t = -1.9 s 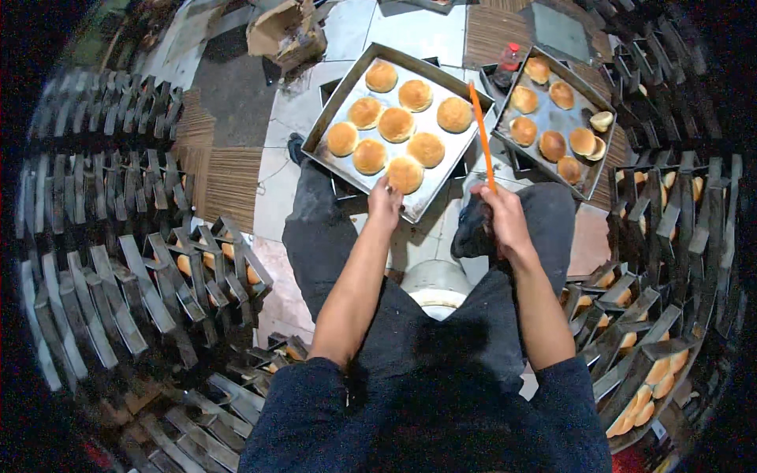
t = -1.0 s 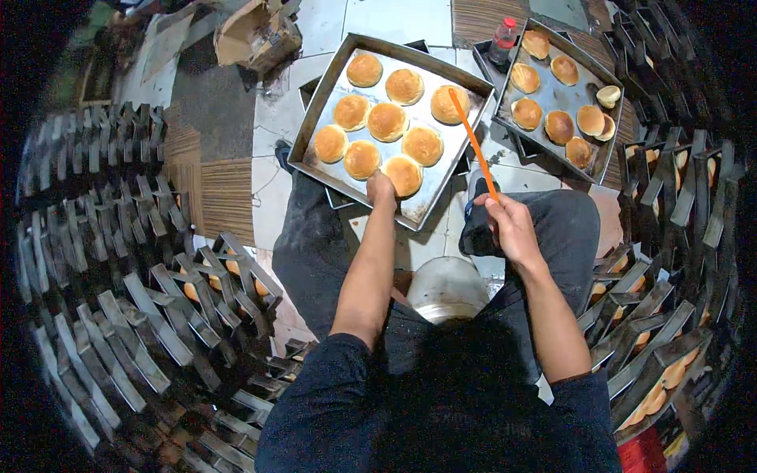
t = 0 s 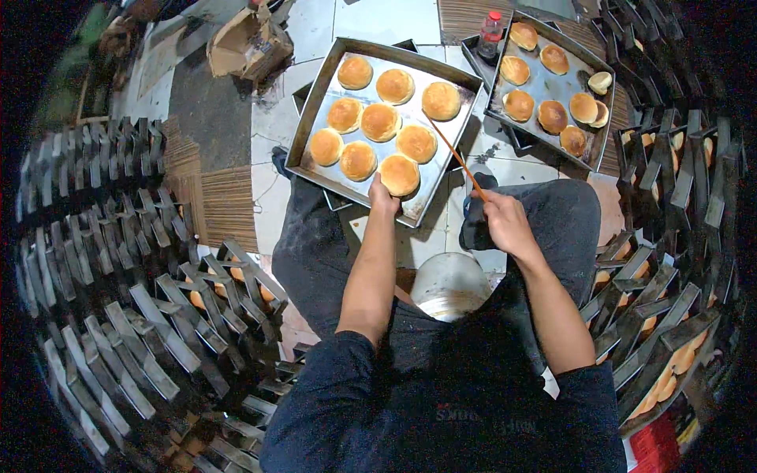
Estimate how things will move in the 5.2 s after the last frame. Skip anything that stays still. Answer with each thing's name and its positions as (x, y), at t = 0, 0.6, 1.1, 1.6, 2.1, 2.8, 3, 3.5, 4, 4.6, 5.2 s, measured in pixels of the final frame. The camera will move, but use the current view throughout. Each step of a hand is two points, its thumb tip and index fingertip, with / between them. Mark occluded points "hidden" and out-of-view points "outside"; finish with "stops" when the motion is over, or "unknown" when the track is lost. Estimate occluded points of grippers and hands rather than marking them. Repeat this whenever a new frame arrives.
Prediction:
orange hacksaw blade: (455, 155) (435, 176) (432, 179) (424, 179) (399, 145) (450, 260) (474, 315) (462, 351) (483, 420) (456, 389) (431, 349)
golden burger bun: (399, 175) (400, 178) (398, 180) (392, 187) (381, 200) (396, 342) (375, 379) (365, 400) (416, 413) (388, 366) (358, 326)
left hand: (375, 166)/(388, 161) (375, 172)/(386, 174) (373, 173)/(384, 175) (367, 177)/(380, 175) (345, 206)/(360, 178) (348, 295)/(382, 275) (329, 327)/(359, 309) (329, 351)/(356, 342) (380, 365)/(409, 358) (331, 320)/(362, 300) (315, 295)/(335, 268)
right hand: (487, 199)/(475, 195) (462, 198)/(459, 188) (456, 195)/(457, 193) (452, 194)/(452, 191) (423, 196)/(417, 204) (526, 308)/(516, 294) (571, 348)/(557, 337) (586, 378)/(557, 370) (606, 423)/(591, 425) (556, 394)/(538, 392) (532, 368)/(507, 343)

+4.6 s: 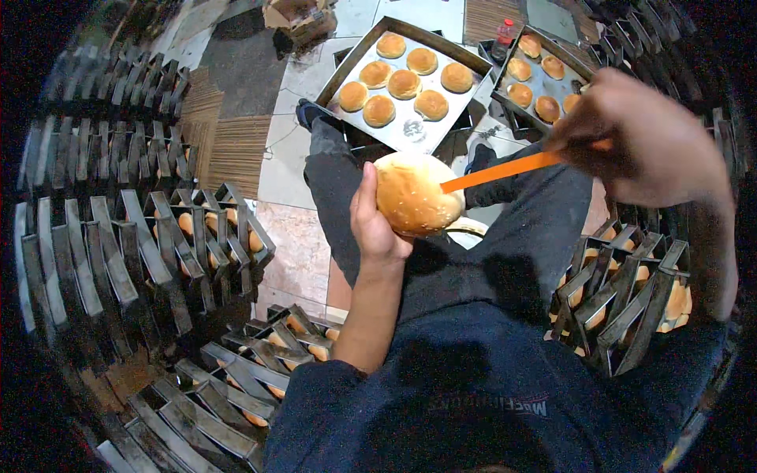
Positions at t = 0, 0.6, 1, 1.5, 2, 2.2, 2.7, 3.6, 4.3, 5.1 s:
orange hacksaw blade: (497, 173) (464, 163) (437, 153) (482, 76) (467, 60) (463, 59) (468, 49) (470, 148) (535, 191) (517, 197)
golden burger bun: (418, 194) (387, 167) (372, 151) (406, 134) (417, 135) stops
golden burger bun: (378, 111) (378, 111) (378, 111) (378, 111) (374, 118) (371, 115) (405, 88) (393, 169) (453, 235) (443, 238)
left hand: (359, 167)/(392, 155) (342, 159)/(367, 139) (341, 152)/(355, 132) (386, 120)/(395, 123) (355, 112)/(365, 112) (354, 114)/(364, 112) (371, 95)/(387, 85) (360, 149)/(386, 144) (421, 176)/(451, 177) (432, 208)/(449, 217)
right hand: (584, 149)/(568, 139) (556, 167)/(529, 140) (507, 154)/(491, 148) (504, 95)/(500, 96) (500, 88)/(493, 88) (496, 87)/(489, 87) (498, 82)/(491, 82) (574, 164)/(550, 142) (605, 162)/(599, 151) (581, 177)/(567, 174)

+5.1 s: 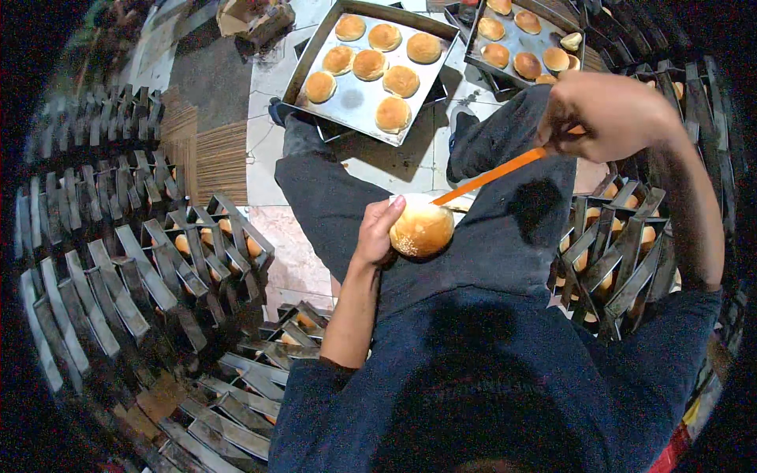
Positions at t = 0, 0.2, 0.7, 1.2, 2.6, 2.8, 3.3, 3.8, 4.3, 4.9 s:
orange hacksaw blade: (491, 175) (493, 168) (477, 159) (447, 145) (419, 45) (408, 40) (411, 42) (416, 32) (405, 22) (435, 120)
golden burger bun: (420, 226) (417, 217) (406, 196) (358, 179) (337, 110) (348, 109) stops
golden burger bun: (319, 86) (319, 86) (319, 86) (319, 86) (319, 86) (319, 86) (306, 97) (311, 103) (386, 86) (381, 163)
left hand: (406, 195)/(427, 201) (388, 182)/(418, 188) (353, 166)/(388, 157) (315, 166)/(340, 144) (317, 108)/(328, 95) (295, 107)/(300, 110) (290, 92)/(296, 100) (295, 103)/(299, 108) (342, 105)/(353, 80) (330, 150)/(360, 142)
right hand: (563, 145)/(546, 142) (587, 133)/(563, 127) (552, 138)/(540, 125) (545, 124)/(519, 107) (470, 65)/(467, 66) (455, 57)/(454, 58) (459, 59)/(457, 61) (458, 52)/(455, 53) (426, 83)/(411, 71) (530, 118)/(521, 110)

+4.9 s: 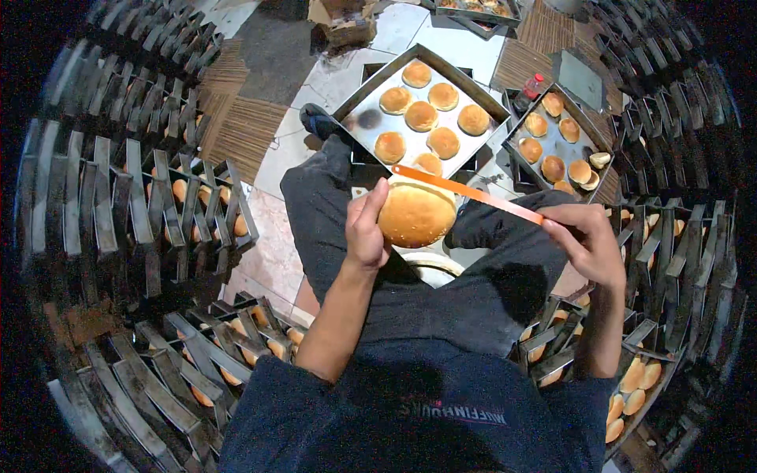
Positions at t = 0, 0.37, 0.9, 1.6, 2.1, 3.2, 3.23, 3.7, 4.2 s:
orange hacksaw blade: (473, 194) (466, 203) (519, 222) (484, 216) (481, 204) (471, 130) (471, 124) (487, 114) (487, 117)
golden burger bun: (416, 210) (393, 216) (429, 250) (417, 229) (385, 202) (361, 128) stops
left hand: (378, 180)/(404, 185) (362, 184)/(387, 194) (411, 209)/(430, 224) (379, 186)/(410, 194) (350, 178)/(379, 169) (340, 126)/(353, 114) (339, 123)/(352, 113) (385, 85)/(382, 89) (375, 93)/(377, 100)
right hand: (547, 221)/(542, 212) (568, 239)/(553, 213) (606, 207)/(602, 191) (552, 210)/(553, 195) (574, 203)/(565, 189) (512, 157)/(512, 155) (512, 154)/(512, 155) (517, 143)/(514, 145) (516, 148)/(514, 149)

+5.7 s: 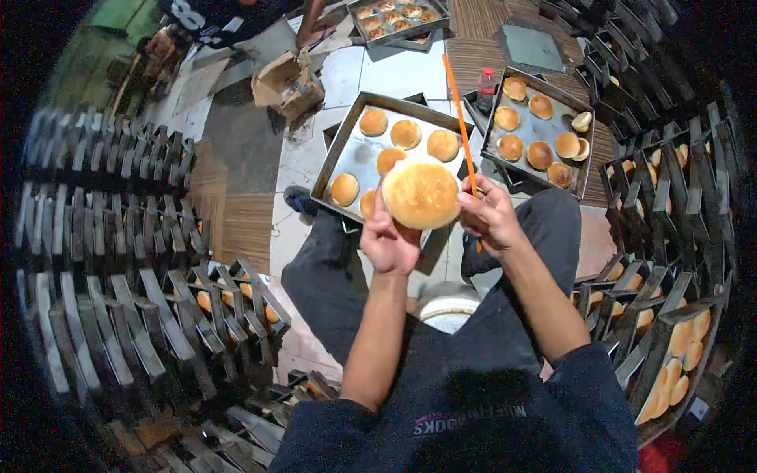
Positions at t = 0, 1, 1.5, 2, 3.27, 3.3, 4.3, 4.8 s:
orange hacksaw blade: (464, 140) (462, 282) (453, 289) (471, 322) (431, 297) (429, 298) (415, 228) (454, 128)
golden burger bun: (421, 194) (387, 318) (376, 328) (415, 351) (365, 299) (364, 298) (352, 227) (363, 150)
left hand: (382, 214)/(395, 172) (353, 289)/(379, 282) (345, 300)/(370, 293) (397, 320)/(419, 320) (337, 279)/(361, 259) (331, 281)/(354, 261) (336, 231)/(343, 214) (349, 164)/(356, 166)
right hand: (464, 195)/(467, 189) (554, 293)/(549, 279) (554, 296)/(543, 285) (562, 296)/(552, 298) (506, 282)/(504, 273) (507, 277)/(506, 268) (470, 221)/(470, 215) (495, 149)/(496, 153)

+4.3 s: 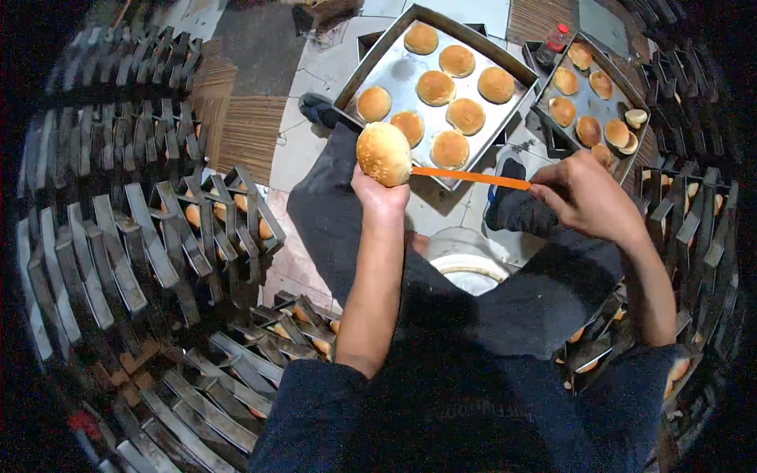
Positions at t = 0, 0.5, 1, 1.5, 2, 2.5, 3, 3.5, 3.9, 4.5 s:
orange hacksaw blade: (473, 177) (529, 75) (523, 71) (528, 61) (512, 184) (525, 276) (546, 317) (541, 309) (511, 280) (484, 245)
golden burger bun: (384, 154) (403, 68) stops
golden burger bun: (435, 88) (435, 88) (425, 95) (418, 91) (424, 198) (410, 318) (465, 335) (419, 290) (424, 266) (398, 221)
left hand: (360, 153)/(372, 135) (382, 79)/(388, 83) (402, 76)/(399, 86) (385, 87)/(400, 80) (377, 163)/(405, 153) (389, 259)/(416, 257) (432, 271)/(460, 273) (370, 235)/(413, 224) (366, 221)/(400, 200) (356, 198)/(381, 174)
right hand: (541, 191)/(540, 182) (571, 116)/(567, 119) (569, 114)/(566, 116) (569, 106)/(565, 104) (585, 225)/(582, 214) (620, 303)/(621, 287) (623, 322)/(626, 313) (637, 313)/(644, 305) (595, 284)/(595, 274) (563, 272)/(560, 251)

